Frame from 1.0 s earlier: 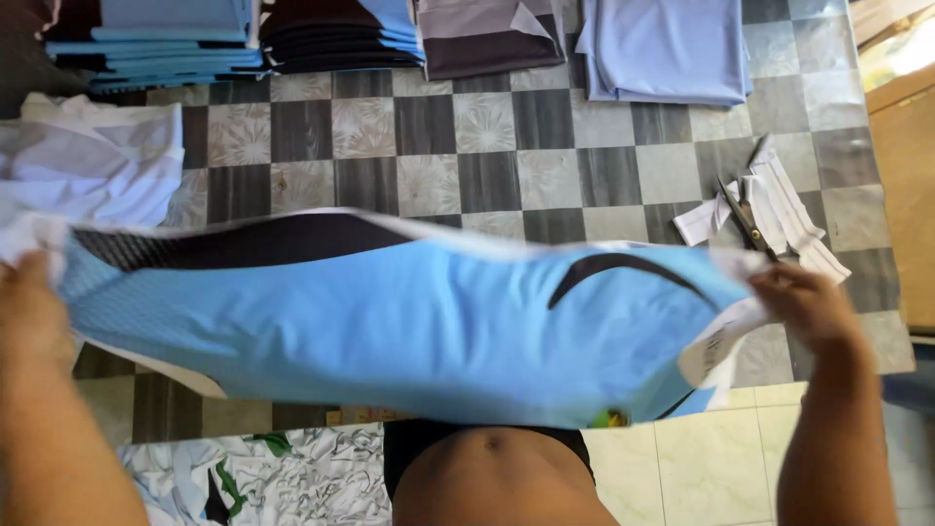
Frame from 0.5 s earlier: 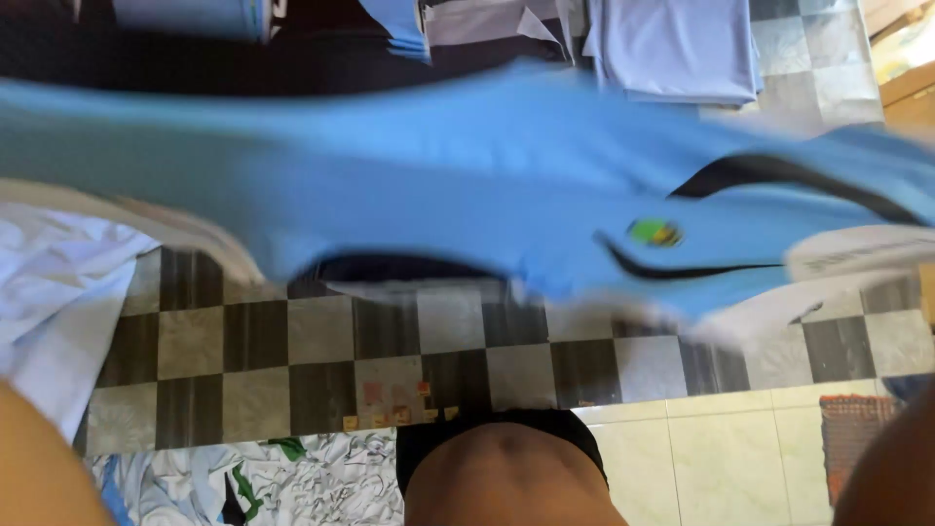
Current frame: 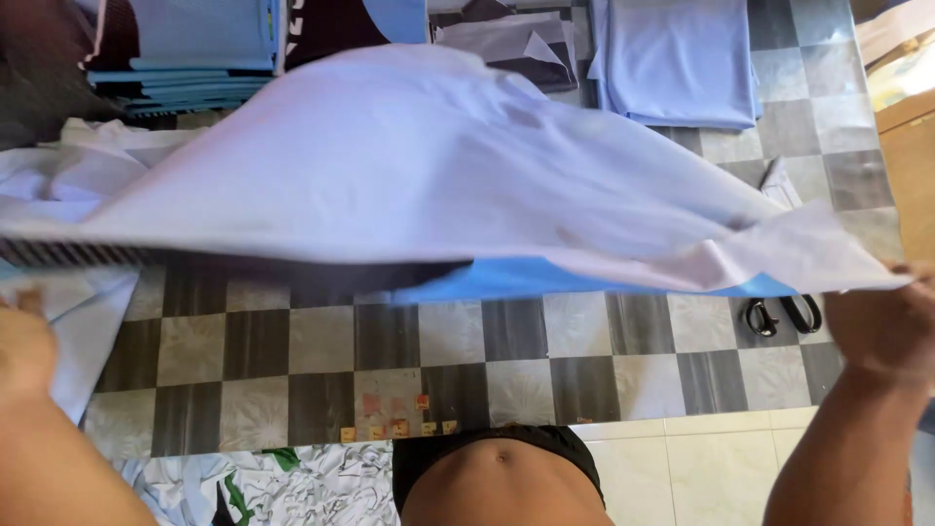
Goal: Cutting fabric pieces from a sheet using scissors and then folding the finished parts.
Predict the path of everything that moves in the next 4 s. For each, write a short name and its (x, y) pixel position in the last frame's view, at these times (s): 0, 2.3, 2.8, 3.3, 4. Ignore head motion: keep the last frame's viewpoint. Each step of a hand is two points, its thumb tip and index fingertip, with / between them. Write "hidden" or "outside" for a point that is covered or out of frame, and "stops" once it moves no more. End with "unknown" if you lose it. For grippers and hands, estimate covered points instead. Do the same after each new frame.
blue, black and white jersey fabric panel: (438, 197) (407, 361) (424, 338) (423, 347) (428, 304)
right hand: (888, 296)/(891, 282) (769, 326)/(776, 320) (705, 268)/(722, 248) (714, 257)/(721, 248) (710, 238)/(715, 227)

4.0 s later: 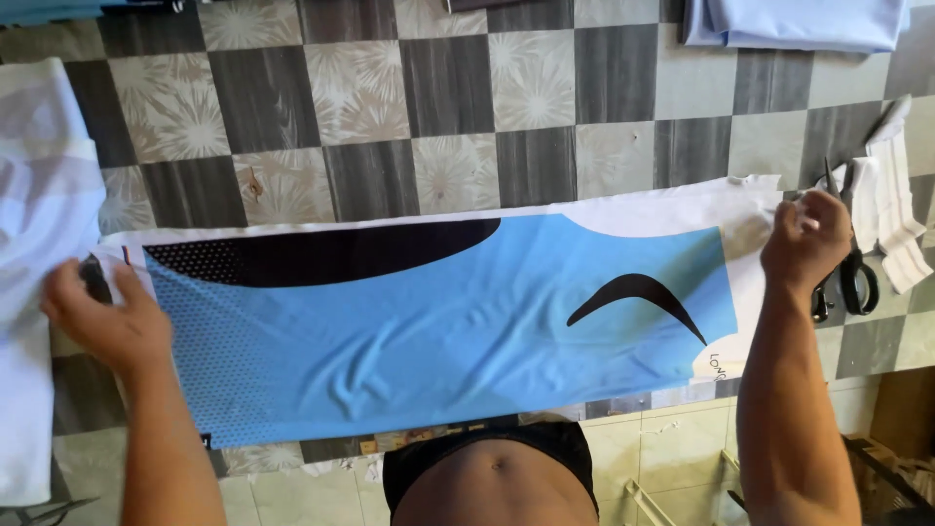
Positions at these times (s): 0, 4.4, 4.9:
right hand: (785, 206)/(796, 195) (755, 397)/(765, 392) (739, 397)/(739, 397)

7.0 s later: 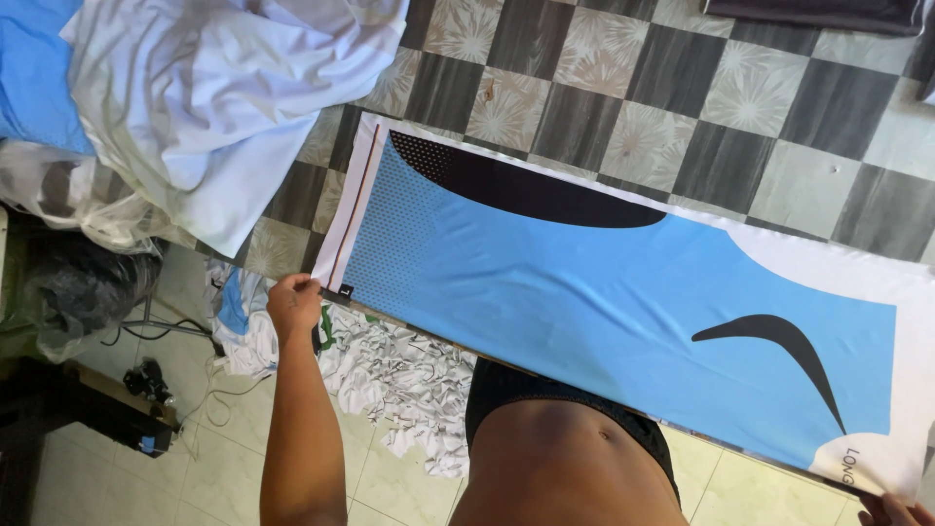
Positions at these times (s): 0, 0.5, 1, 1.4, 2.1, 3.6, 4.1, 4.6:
blue, black and white jersey fabric panel: (599, 297) (611, 293) (614, 288) (600, 278) (584, 264) (578, 260) (561, 268) (617, 248)
left hand: (318, 282)/(315, 279) (326, 281)/(320, 279) (340, 243)/(319, 224) (399, 226)/(368, 196) (423, 156)/(385, 129) (405, 184)/(383, 183) unknown

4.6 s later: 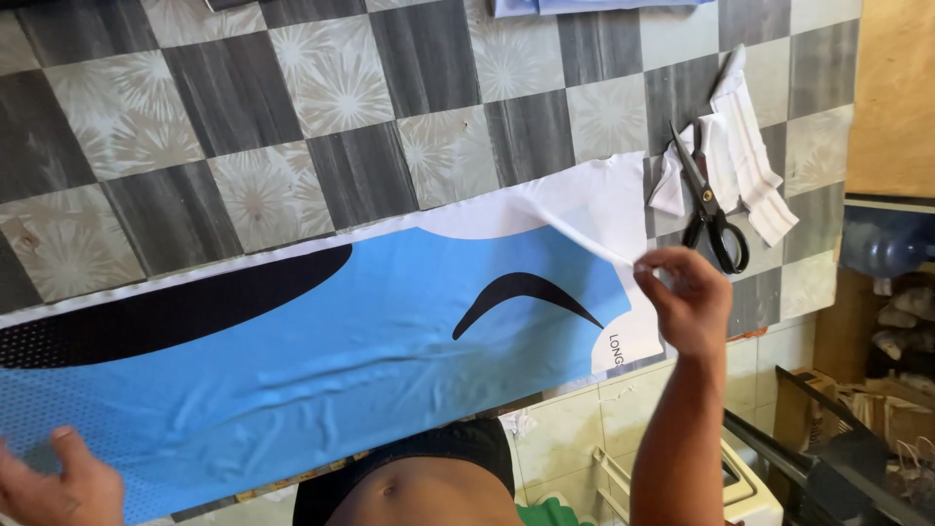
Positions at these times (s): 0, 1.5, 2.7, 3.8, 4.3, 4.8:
blue, black and white jersey fabric panel: (307, 358) (305, 355) (297, 360) (331, 340) (339, 329) (348, 317)
left hand: (58, 430)/outside (97, 415)/(37, 420) (98, 416)/(98, 471) unknown
right hand: (638, 271)/(645, 262) (653, 198)/(654, 196) (645, 160)/(654, 162) (654, 157)/(656, 162) unknown

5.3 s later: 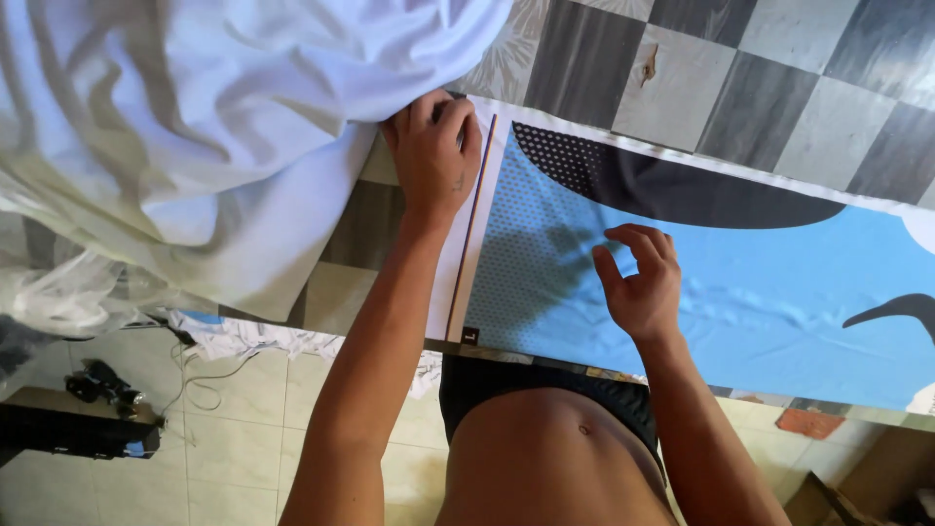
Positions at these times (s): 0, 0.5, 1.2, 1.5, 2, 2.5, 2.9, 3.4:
blue, black and white jersey fabric panel: (745, 278) (747, 283) (753, 282) (754, 280) (758, 288) (744, 282) (676, 282) (686, 264)
left hand: (464, 115)/(469, 121) (474, 115)/(476, 101) (479, 154)/(483, 140) (477, 140)/(482, 125) (502, 193)/(507, 183) (465, 153)/(460, 126) (466, 233)/(454, 209) (624, 283)/(620, 264)
right hand: (599, 251)/(608, 236) (586, 218)/(591, 203) (571, 198)/(576, 184) (568, 185)/(570, 171) (570, 183)/(571, 153) (682, 267)/(697, 249) (848, 353)/(859, 344) outside

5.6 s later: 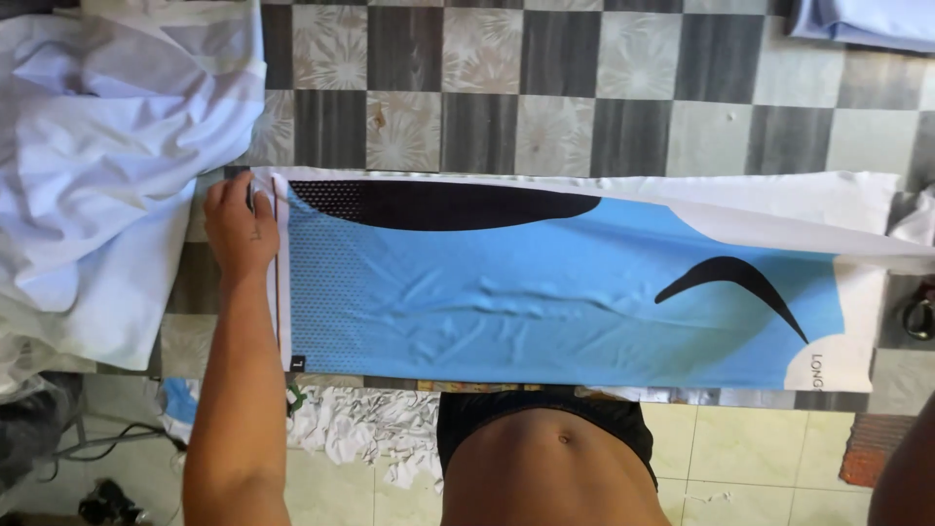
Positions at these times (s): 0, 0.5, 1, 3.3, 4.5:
blue, black and white jersey fabric panel: (555, 282) (542, 277) (536, 281) (537, 125) hidden
left hand: (260, 191)/(254, 179) (278, 181)/(277, 170) (236, 294)/(228, 289) (138, 297)/(124, 288) unknown

